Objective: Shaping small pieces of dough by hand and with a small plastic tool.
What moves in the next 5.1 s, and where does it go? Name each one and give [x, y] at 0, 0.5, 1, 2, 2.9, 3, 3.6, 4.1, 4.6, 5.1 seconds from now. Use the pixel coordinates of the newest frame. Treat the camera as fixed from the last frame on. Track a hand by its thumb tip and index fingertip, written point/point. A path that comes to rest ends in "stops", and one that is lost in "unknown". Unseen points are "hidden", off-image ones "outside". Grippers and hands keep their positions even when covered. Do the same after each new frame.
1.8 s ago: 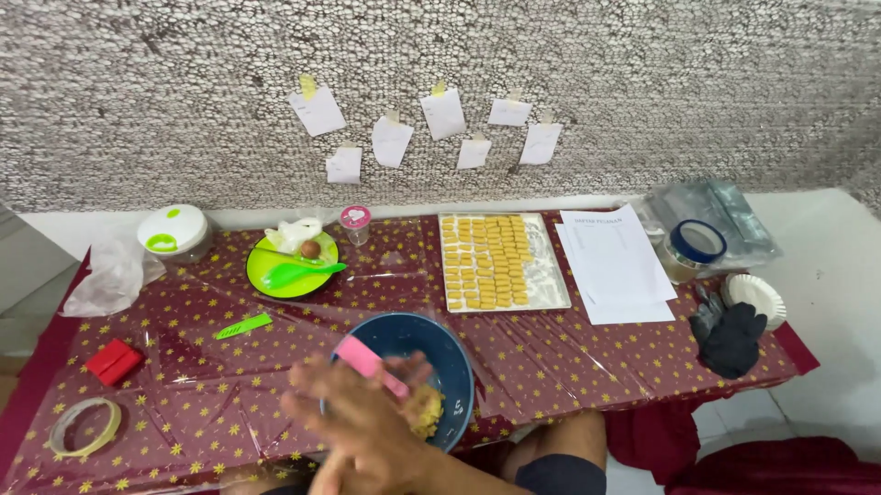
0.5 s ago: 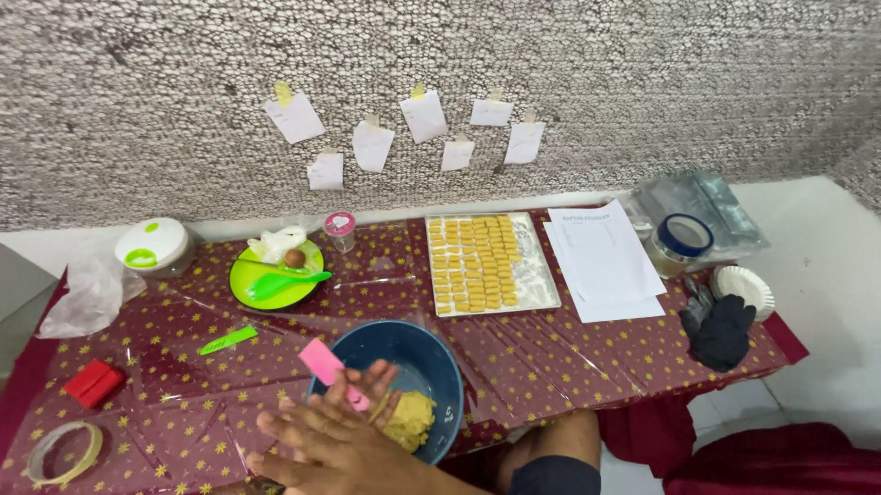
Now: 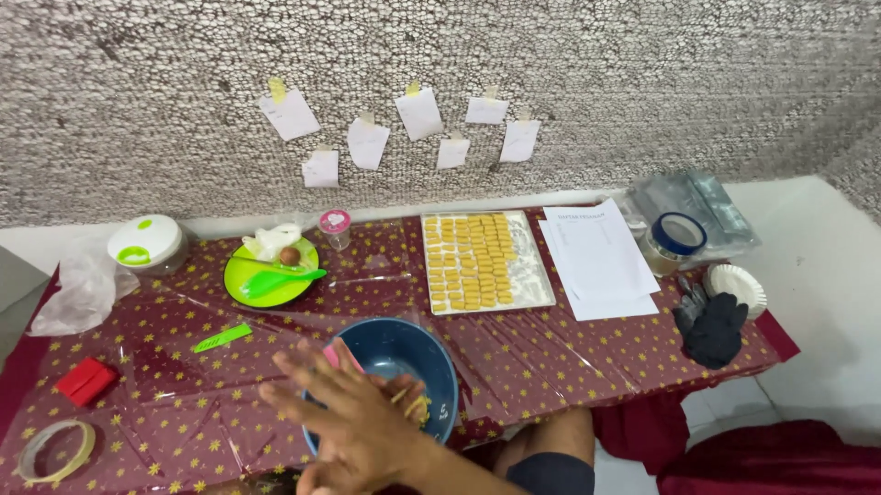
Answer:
pink ridged plastic paddle: [341, 357] [320, 351] [343, 354] [340, 352] [340, 359] [337, 363] [378, 376] stops
small piece of yellow dough: hidden hidden hidden hidden [382, 416] [392, 404] [383, 395] [377, 388] stops
left hand: [321, 457]/[316, 349] [306, 365]/[332, 353] [315, 374]/[350, 356] [329, 391]/[346, 358] [344, 369]/[371, 361] [346, 372]/[369, 360] [370, 395]/[383, 407] [370, 397]/[385, 403] [370, 401]/[383, 400] [378, 404]/[390, 402]
right hand: outside/[263, 406] outside/[262, 450] outside/[271, 421] [315, 454]/[292, 399] [381, 415]/[376, 405] [395, 403]/[389, 392] [379, 399]/[366, 389] [374, 394]/[375, 357] [374, 405]/[369, 362] [379, 397]/[372, 365]

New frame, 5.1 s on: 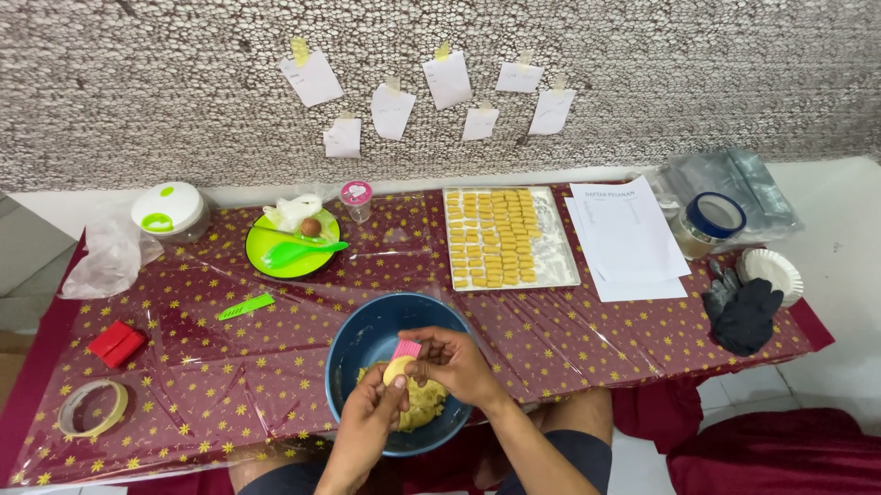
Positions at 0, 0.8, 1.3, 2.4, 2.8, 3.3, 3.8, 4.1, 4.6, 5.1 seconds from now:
left hand: [402, 377]/[413, 375] [396, 372]/[406, 381] [398, 374]/[405, 387] [404, 376]/[408, 387] [397, 373]/[406, 375] [391, 368]/[408, 370] [399, 372]/[398, 393] [397, 370]/[400, 396] [404, 376]/[408, 393] [401, 371]/[401, 403]
right hand: [404, 371]/[397, 338] [395, 362]/[397, 338] [399, 362]/[392, 341] [405, 376]/[395, 345] [412, 351]/[394, 339] [396, 355]/[390, 343] [398, 357]/[389, 347] [400, 358]/[391, 346] [400, 357]/[397, 353] [401, 351]/[401, 357]

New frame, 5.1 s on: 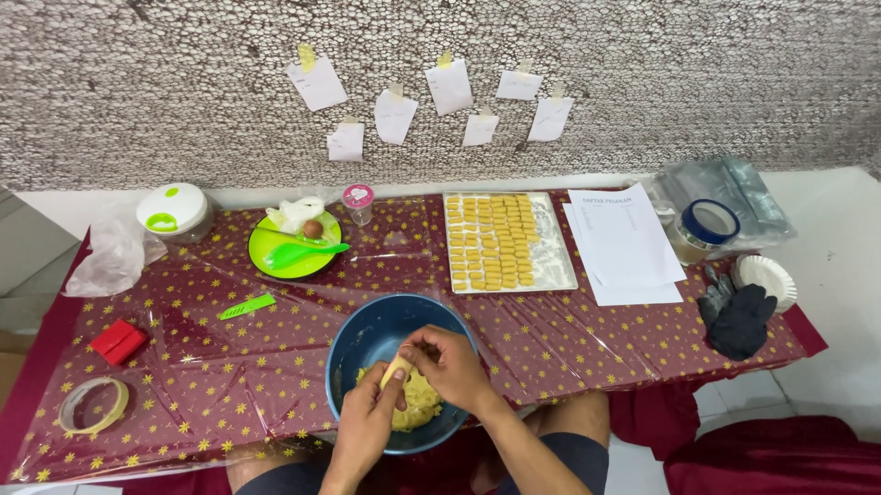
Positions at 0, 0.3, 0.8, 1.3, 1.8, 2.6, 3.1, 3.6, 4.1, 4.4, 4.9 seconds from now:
left hand: [400, 370]/[400, 401] [399, 368]/[403, 388] [402, 374]/[394, 407] [378, 361]/[389, 385] [391, 361]/[409, 375] [394, 374]/[397, 379] [389, 366]/[401, 378] [400, 374]/[408, 390] [398, 380]/[406, 390] [387, 370]/[401, 375] [389, 365]/[402, 379]
right hand: [400, 350]/[400, 356] [397, 352]/[398, 359] [406, 353]/[410, 365] [414, 386]/[398, 382] [406, 352]/[400, 347] [396, 342]/[395, 346] [414, 364]/[408, 366] [397, 354]/[398, 360] [399, 353]/[400, 361] [401, 353]/[393, 350] [397, 366]/[392, 341]

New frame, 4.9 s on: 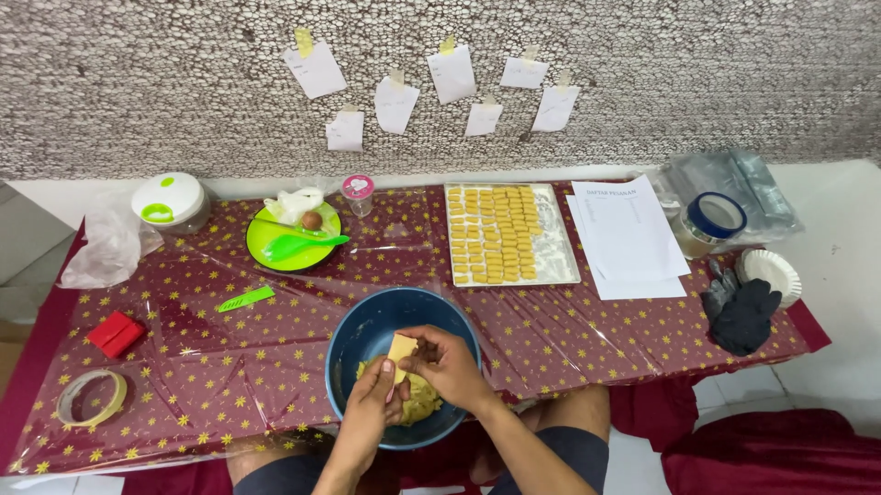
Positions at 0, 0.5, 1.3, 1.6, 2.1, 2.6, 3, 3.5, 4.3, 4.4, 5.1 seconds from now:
left hand: [390, 360]/[403, 374] [385, 360]/[403, 369] [382, 356]/[395, 366] [397, 358]/[409, 363] [396, 362]/[416, 355] [380, 354]/[399, 384] [377, 352]/[404, 366] [390, 355]/[407, 382] [406, 371]/[409, 394] [406, 372]/[413, 392] [401, 370]/[413, 374]
right hand: [399, 361]/[394, 336] [398, 375]/[389, 334] [415, 355]/[397, 343] [406, 349]/[397, 330] [403, 355]/[397, 334] [394, 364]/[392, 329] [402, 376]/[395, 326] [398, 362]/[399, 346] [417, 334]/[408, 338] [422, 328]/[410, 336] [398, 360]/[401, 320]

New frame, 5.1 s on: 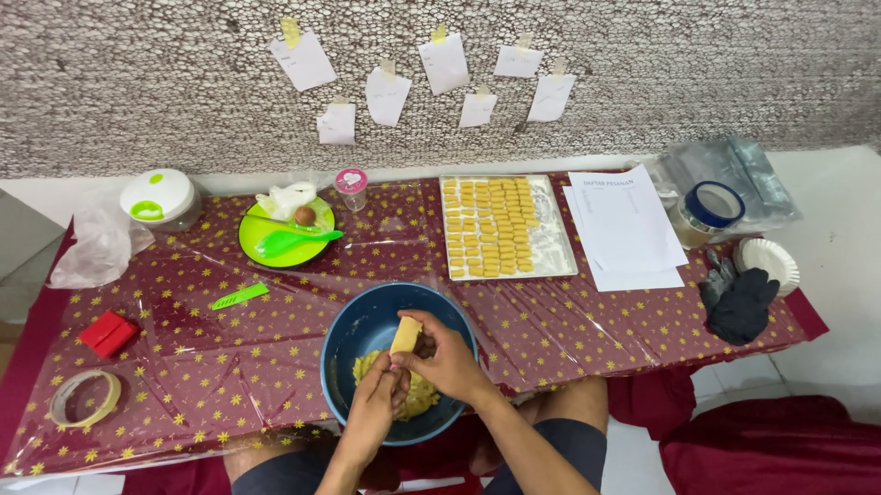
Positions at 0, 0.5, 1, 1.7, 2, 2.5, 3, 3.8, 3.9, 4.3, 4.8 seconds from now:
small piece of yellow dough: [406, 337] [406, 337] [411, 337] [417, 334] [417, 336] [422, 333] [423, 334] [425, 335] [425, 335] [423, 343] [421, 342]
right hand: [393, 357]/[396, 316] [393, 365]/[401, 313] [398, 356]/[406, 311] [401, 349]/[410, 309] [398, 351]/[406, 311] [406, 341]/[412, 309] [405, 344]/[410, 310] [410, 340]/[412, 309] [410, 340]/[413, 310] [417, 328]/[415, 308] [415, 330]/[415, 308]

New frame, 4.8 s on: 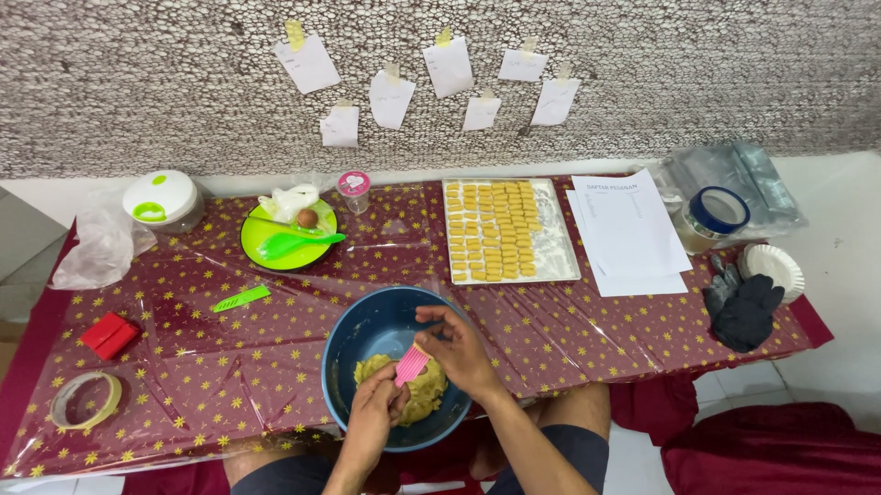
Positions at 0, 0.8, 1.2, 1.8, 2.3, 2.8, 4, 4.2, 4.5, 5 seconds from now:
pink ridged plastic paddle: [412, 363] [412, 365] [404, 358] [408, 357] [411, 358] [404, 356] [404, 359] [405, 359] [405, 359] [386, 345]
small piece of yellow dough: [423, 346] [427, 347] [417, 336] [425, 333] [439, 329] [478, 301] [536, 232] [535, 233] [534, 232] hidden
left hand: [397, 381]/[424, 367] [400, 384]/[422, 370] [397, 381]/[412, 372] [397, 383]/[414, 383] [398, 382]/[421, 370] [393, 383]/[410, 374] [392, 379]/[416, 363] [393, 381]/[416, 364] [394, 379]/[414, 364] [379, 377]/[385, 371]
right hand: [416, 335]/[416, 313] [429, 324]/[400, 328] [411, 352]/[416, 329] [422, 344]/[420, 328] [447, 331]/[437, 331] [486, 306]/[471, 296] [543, 234]/[537, 229] [541, 235]/[535, 231] [549, 249]/[535, 227] [483, 267]/[479, 256]

